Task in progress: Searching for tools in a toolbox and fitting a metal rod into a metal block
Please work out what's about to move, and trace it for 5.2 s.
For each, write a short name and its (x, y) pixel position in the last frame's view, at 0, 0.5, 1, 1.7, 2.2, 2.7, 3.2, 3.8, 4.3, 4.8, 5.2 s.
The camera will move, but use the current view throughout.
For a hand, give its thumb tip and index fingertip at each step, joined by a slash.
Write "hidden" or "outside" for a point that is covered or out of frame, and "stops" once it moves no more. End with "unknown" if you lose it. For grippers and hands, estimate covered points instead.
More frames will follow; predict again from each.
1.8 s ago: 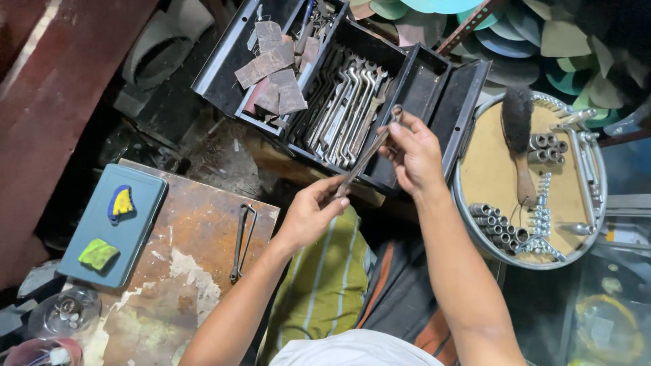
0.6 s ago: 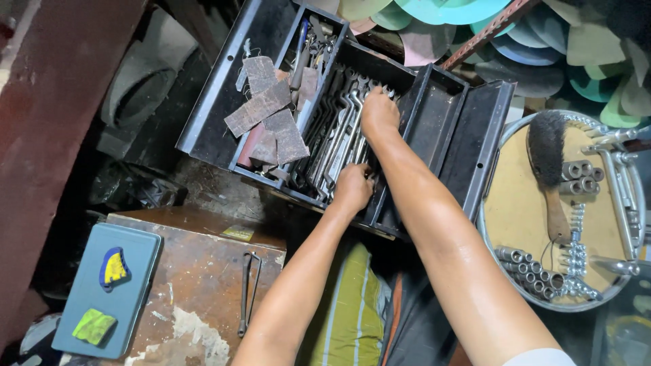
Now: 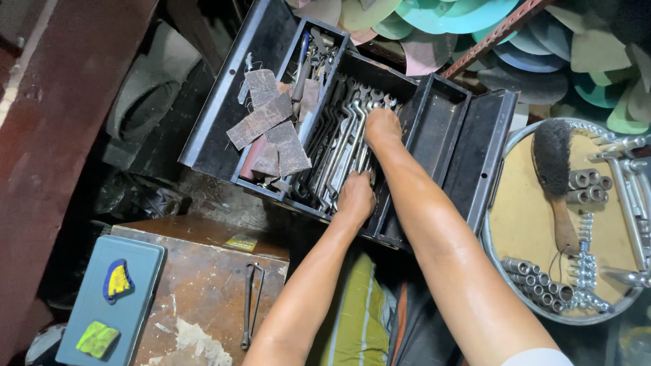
left hand: (367, 189)/(369, 182) (366, 193)/(366, 184) (353, 205)/(350, 197) (346, 216)/(344, 208) (357, 181)/(355, 176) (371, 191)/(360, 183) (372, 184)/(363, 178) (370, 182)/(364, 174) (371, 182)/(366, 173) (366, 190)/(362, 183) (362, 185)/(354, 179)
right hand: (378, 120)/(378, 125) (373, 128)/(374, 133) (354, 164)/(354, 156) (343, 171)/(355, 160) (362, 133)/(376, 123) (373, 129)/(380, 119) (369, 128)/(387, 106) (374, 121)/(387, 111) (373, 128)/(384, 117) (369, 125)/(379, 124) (363, 138)/(376, 135)

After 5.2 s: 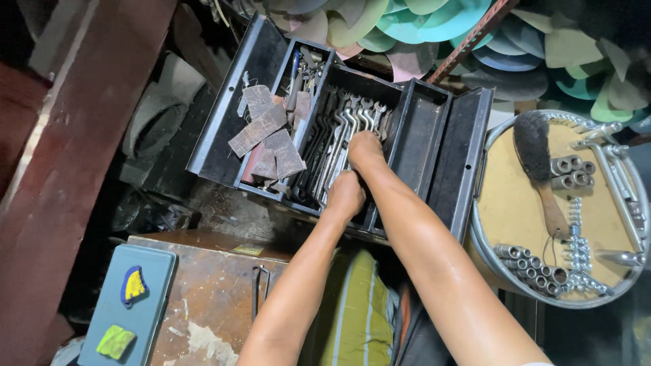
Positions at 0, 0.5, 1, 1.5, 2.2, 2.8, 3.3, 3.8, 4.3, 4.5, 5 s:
dark ring wrench: (254, 302) (254, 302) (254, 302) (250, 315) (394, 298) (486, 260) (478, 246) (396, 308) (408, 343) (422, 329) (411, 334)
wooden brush with black bristles: (539, 173) (539, 173) (539, 173) (539, 173) (539, 173) (539, 173) (527, 173) (457, 334) outside outside outside
left hand: (360, 189)/(352, 184) (323, 228)/(319, 217) (253, 316)/(243, 307) (246, 316)/(244, 314) (397, 317)/(393, 306) (483, 288)/(484, 280) (474, 274)/(473, 266) (405, 317)/(409, 312) outside/(406, 365) stops
right hand: (358, 146)/(371, 143) (324, 204)/(328, 190) (264, 328)/(254, 311) (253, 336)/(240, 312) (403, 294)/(401, 290) (546, 226)/(549, 217) (532, 208)/(548, 193) outside/(483, 345) outside outside outside

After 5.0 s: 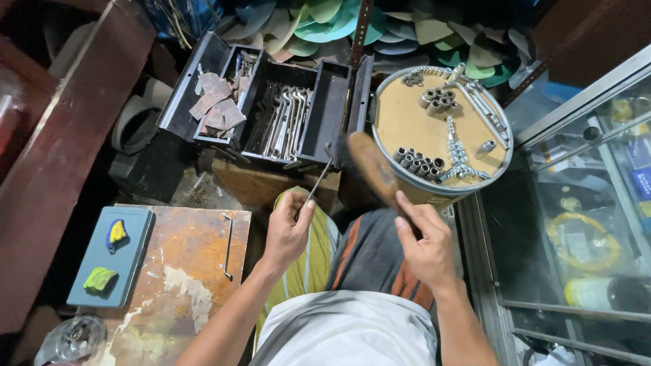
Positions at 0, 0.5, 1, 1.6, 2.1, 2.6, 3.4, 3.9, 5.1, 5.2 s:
dark ring wrench: (316, 186) (312, 199) (314, 194) (321, 195) (333, 212) (313, 193) (319, 188) (315, 188) (341, 160) (357, 141)
wooden brush with black bristles: (380, 180) (357, 193) (364, 188) (380, 170) (380, 180) (339, 188) (363, 178) (360, 179) (411, 117) (407, 107)
left hand: (311, 204)/(312, 203) (314, 207)/(310, 206) (310, 209)/(307, 208) (312, 211)/(310, 207) (306, 209)/(319, 194) (315, 195)/(320, 187) (311, 208)/(316, 198) (309, 209)/(311, 197) (339, 168)/(346, 163) (355, 145)/(362, 141)
right hand: (397, 221)/(395, 196) (382, 221)/(373, 202) (385, 224)/(377, 202) (388, 205)/(394, 176) (374, 216)/(379, 198) (358, 213)/(358, 191) (381, 206)/(377, 185) (377, 206)/(376, 186) (420, 136)/(429, 112) (422, 124)/(425, 105)

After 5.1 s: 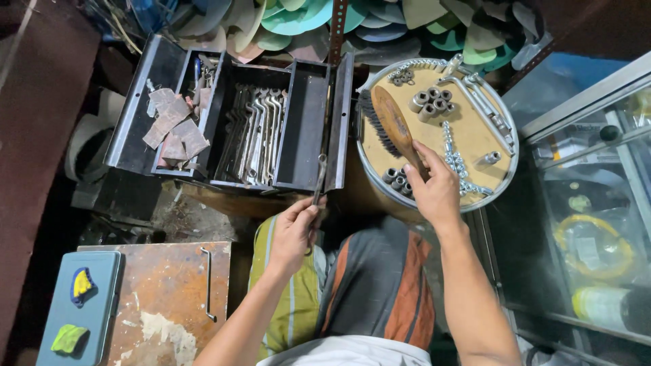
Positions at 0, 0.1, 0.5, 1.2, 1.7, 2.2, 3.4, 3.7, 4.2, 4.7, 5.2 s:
dark ring wrench: (317, 197) (334, 174) (351, 144) (319, 155) (257, 149) (268, 125) hidden hidden hidden hidden hidden
thin silver offset ring wrench: (209, 284) (209, 284) (209, 284) (209, 284) (209, 284) (209, 284) (209, 284) (209, 284) (209, 284) (209, 284) (207, 264)
wooden brush with black bristles: (396, 132) (392, 118) (386, 111) (398, 111) stops
left hand: (316, 209)/(323, 200) (332, 181)/(340, 174) (351, 150)/(356, 143) (318, 163)/(322, 155) (261, 154)/(261, 144) (271, 142)/(270, 133) (288, 130)/(287, 125) (287, 136)/(289, 129) (280, 136)/(282, 133) (248, 155)/(247, 152) (190, 268)/(187, 266)
right hand: (405, 167)/(414, 141) (407, 151)/(410, 128) (399, 125)/(399, 113) (394, 126)/(401, 108) (266, 179)/(263, 168) (264, 111)/(261, 103) (281, 86)/(287, 90) (279, 93)/(284, 98) (277, 100)/(280, 102) (255, 124)/(251, 114) (204, 248)/(201, 240)

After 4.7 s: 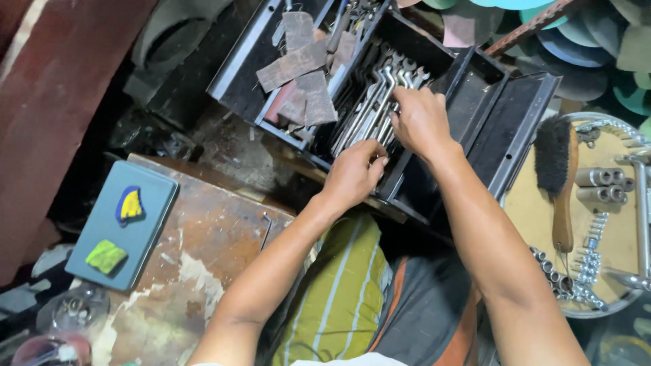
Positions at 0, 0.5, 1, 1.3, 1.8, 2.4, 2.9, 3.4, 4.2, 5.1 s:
thin silver offset ring wrench: (264, 239) (264, 233) (265, 245) (273, 245) (400, 268) (455, 266) (458, 223) (453, 224) (428, 239) (413, 267)
wooden brush with black bristles: (559, 181) (559, 181) (559, 181) (559, 181) (559, 181) (559, 181) (549, 170) (607, 203) (463, 338) (509, 329)
left hand: (383, 162)/(382, 156) (252, 245)/(249, 240) (253, 273)/(248, 271) (259, 277)/(256, 271) (382, 308)/(388, 298) (436, 306)/(437, 303) (480, 273)/(489, 278) (452, 300)/(465, 302) (402, 325)/(398, 327) (407, 333)/(414, 329)
right hand: (396, 117)/(396, 102) (279, 236)/(278, 223) (263, 257)/(258, 250) (276, 254)/(275, 247) (443, 308)/(441, 296) (540, 307)/(544, 294) (544, 209)/(574, 189) (607, 267)/(624, 238) outside outside

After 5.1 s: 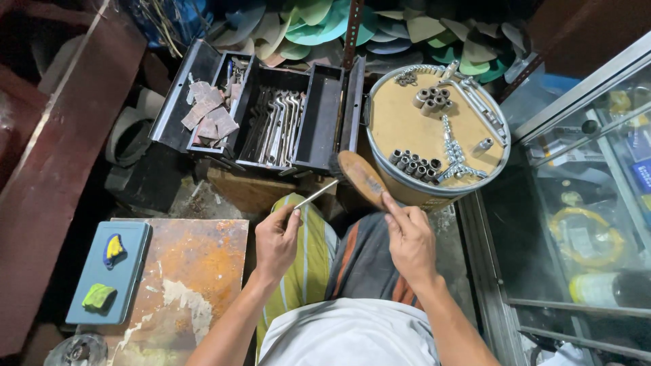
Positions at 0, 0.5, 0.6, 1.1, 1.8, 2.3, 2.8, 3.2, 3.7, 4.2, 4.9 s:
thin silver offset ring wrench: (314, 196) (321, 195) (310, 193) (304, 210) (296, 233) (321, 224) (320, 224) (319, 206) (312, 179) (282, 131) (280, 103)
wooden brush with black bristles: (370, 188) (337, 217) (358, 199) (332, 215) (355, 200) (352, 199) (389, 157) (397, 107) (402, 107) (414, 106) (414, 106)
left hand: (296, 214)/(303, 212) (293, 208)/(296, 198) (288, 206)/(290, 197) (299, 210)/(302, 197) (299, 210)/(312, 208) (318, 218)/(328, 218) (322, 201)/(332, 199) (321, 184)/(325, 175) (311, 160)/(313, 151) (283, 129)/(280, 122) (280, 122)/(283, 119)
right hand: (387, 218)/(382, 197) (362, 243)/(353, 221) (376, 227)/(371, 206) (361, 246)/(351, 221) (375, 228)/(368, 208) (373, 226)/(366, 207) (392, 184)/(399, 157) (404, 124)/(409, 107) (406, 122)/(409, 104) (321, 120)/(319, 109) (276, 78)/(278, 77)

